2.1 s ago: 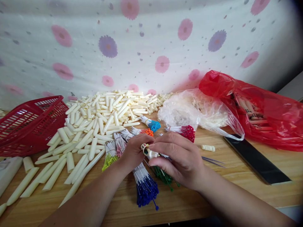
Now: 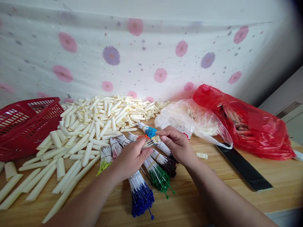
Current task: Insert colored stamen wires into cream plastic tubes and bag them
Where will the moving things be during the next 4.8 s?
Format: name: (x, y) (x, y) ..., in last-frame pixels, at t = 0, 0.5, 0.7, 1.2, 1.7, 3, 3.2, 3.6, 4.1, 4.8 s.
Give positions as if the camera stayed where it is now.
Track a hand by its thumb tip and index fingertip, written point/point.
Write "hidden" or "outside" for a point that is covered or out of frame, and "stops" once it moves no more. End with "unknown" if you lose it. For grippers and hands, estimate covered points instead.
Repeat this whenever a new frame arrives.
left hand: (153, 148)/(150, 147) (149, 148)/(148, 151) (151, 148)/(149, 151) (156, 148)/(152, 156) (154, 145)/(152, 153) (143, 143)/(144, 145) (144, 145)/(145, 146) (146, 146)/(148, 151) (142, 144)/(146, 150) (131, 133)/(133, 131)
right hand: (161, 137)/(157, 137) (158, 140)/(160, 142) (157, 138)/(159, 140) (156, 143)/(158, 133) (157, 143)/(155, 126) unknown

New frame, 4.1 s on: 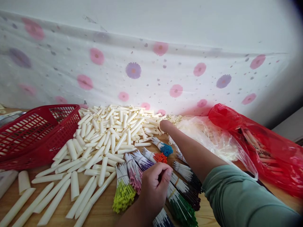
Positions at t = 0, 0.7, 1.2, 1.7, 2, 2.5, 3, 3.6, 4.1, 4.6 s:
cream plastic tube: hidden (161, 126) (161, 160) (154, 159) (165, 163) (169, 165) (172, 169) (186, 187) (183, 187) (189, 186)
slotted cream plastic insert: hidden hidden hidden hidden (188, 152) (192, 159) (187, 164) (201, 187) (196, 189) (203, 186)
left hand: (170, 168)/(172, 176) (158, 154)/(157, 151) (173, 164)/(172, 160) (159, 157)/(160, 156) (173, 168)/(168, 156) (175, 170)/(170, 158) (176, 173)/(175, 165) (189, 192)/(186, 200) (188, 193)/(184, 202) (192, 192)/(185, 202)
right hand: (160, 130)/(161, 127) (162, 136)/(164, 132) (165, 183)/(163, 157) (168, 133)/(169, 132) (184, 157)/(186, 148) (190, 161)/(190, 155) (185, 164)/(183, 162) (199, 160)/(179, 147) (193, 162)/(174, 151) (200, 154)/(185, 153)

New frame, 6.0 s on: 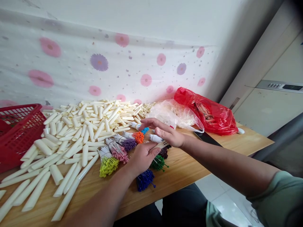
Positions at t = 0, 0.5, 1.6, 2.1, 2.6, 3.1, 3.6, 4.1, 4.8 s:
cream plastic tube: (156, 147) hidden hidden (82, 166) (98, 163) (141, 143) (134, 133) (140, 144) (140, 145)
slotted cream plastic insert: (163, 144) hidden hidden (84, 151) (101, 151) (152, 138) (133, 124) (141, 145) (144, 147)
yellow-tipped stamen wire: hidden hidden hidden hidden hidden hidden (147, 132) (176, 135) (160, 135)
left hand: (160, 147)/(161, 153) (157, 140)/(154, 151) (145, 138)/(144, 145) (96, 169)/(90, 173) (109, 167)/(103, 167) (142, 143)/(144, 144) (146, 136)/(144, 138) (147, 140)/(147, 143) (146, 143)/(147, 145)
right hand: (155, 129)/(141, 122) (156, 137)/(156, 138) (148, 134)/(150, 134) (112, 163)/(116, 159) unknown

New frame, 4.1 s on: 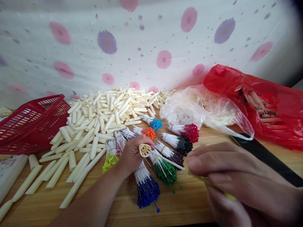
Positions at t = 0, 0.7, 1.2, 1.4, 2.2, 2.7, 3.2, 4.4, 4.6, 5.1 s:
cream plastic tube: (143, 149) (145, 150) (147, 149) (149, 144) (149, 140) (150, 139) (107, 118) (113, 131) (115, 132) (109, 126)
slotted cream plastic insert: (146, 151) (150, 153) (156, 153) (159, 144) (159, 138) (159, 138) (106, 110) (113, 122) stops
yellow-tipped stamen wire: (201, 178) (166, 159) (166, 155) (161, 141) hidden hidden hidden hidden hidden hidden
left hand: (153, 146)/(154, 149) (154, 148)/(154, 151) (153, 147)/(154, 146) (152, 150)/(155, 141) (150, 143)/(150, 138) (150, 140)/(148, 136) (111, 122)/(117, 129) (121, 132)/(120, 138) (122, 133)/(122, 137) (118, 126)/(119, 128)
right hand: (192, 187)/(192, 186) (174, 166)/(167, 169) (172, 159)/(166, 164) (168, 144)/(162, 142) (166, 138)/(163, 140) (163, 136)/(165, 138) (156, 130)/(152, 130) (130, 157)/(136, 158) (136, 155)/(139, 158) (133, 148)/(135, 152)

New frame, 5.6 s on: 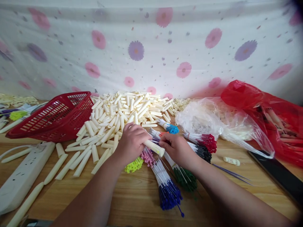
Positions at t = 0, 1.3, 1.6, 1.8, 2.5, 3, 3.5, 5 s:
cream plastic tube: (151, 146) (156, 148) (156, 149) (159, 149) (160, 152) (159, 152) (161, 146) (136, 128)
slotted cream plastic insert: (160, 151) (159, 151) (160, 153) (162, 154) (164, 156) (165, 156) (171, 149) (137, 120)
pink-tipped stamen wire: hidden (185, 142) (208, 162) (191, 158) (189, 160) (181, 154) (175, 148) hidden
left hand: (144, 138)/(152, 140) (167, 145)/(169, 144) (165, 146)/(166, 148) (167, 148)/(168, 150) (167, 150)/(167, 157) (165, 150)/(165, 155) (163, 151)/(164, 145) (145, 130)/(144, 130)
right hand: (160, 142)/(162, 148) (198, 150)/(192, 146) (219, 179)/(223, 168) (200, 166)/(190, 167) (200, 169)/(190, 170) (186, 158)/(180, 157) (182, 150)/(179, 155) (174, 132)/(169, 133)

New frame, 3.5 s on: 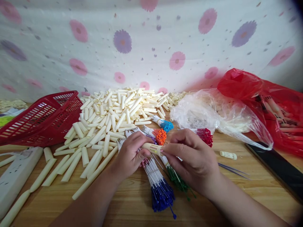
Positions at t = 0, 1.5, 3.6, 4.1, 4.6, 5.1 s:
cream plastic tube: (149, 147) (124, 128) (153, 145) (153, 147) (156, 149) (158, 144)
slotted cream plastic insert: (158, 150) (124, 120) (155, 143) (158, 151) (161, 156) (167, 148)
purple-tipped stamen wire: hidden hidden (167, 143) (210, 173) (188, 159) (177, 148)
left hand: (149, 153)/(153, 145) (133, 130)/(133, 130) (163, 145)/(164, 147) (162, 143)/(161, 147) (165, 148)/(163, 150) (163, 152)/(162, 139)
right hand: (169, 151)/(165, 158) (164, 131)/(160, 132) (169, 140)/(169, 143) (221, 193)/(216, 174) (193, 164)/(188, 167) (185, 150)/(180, 151)

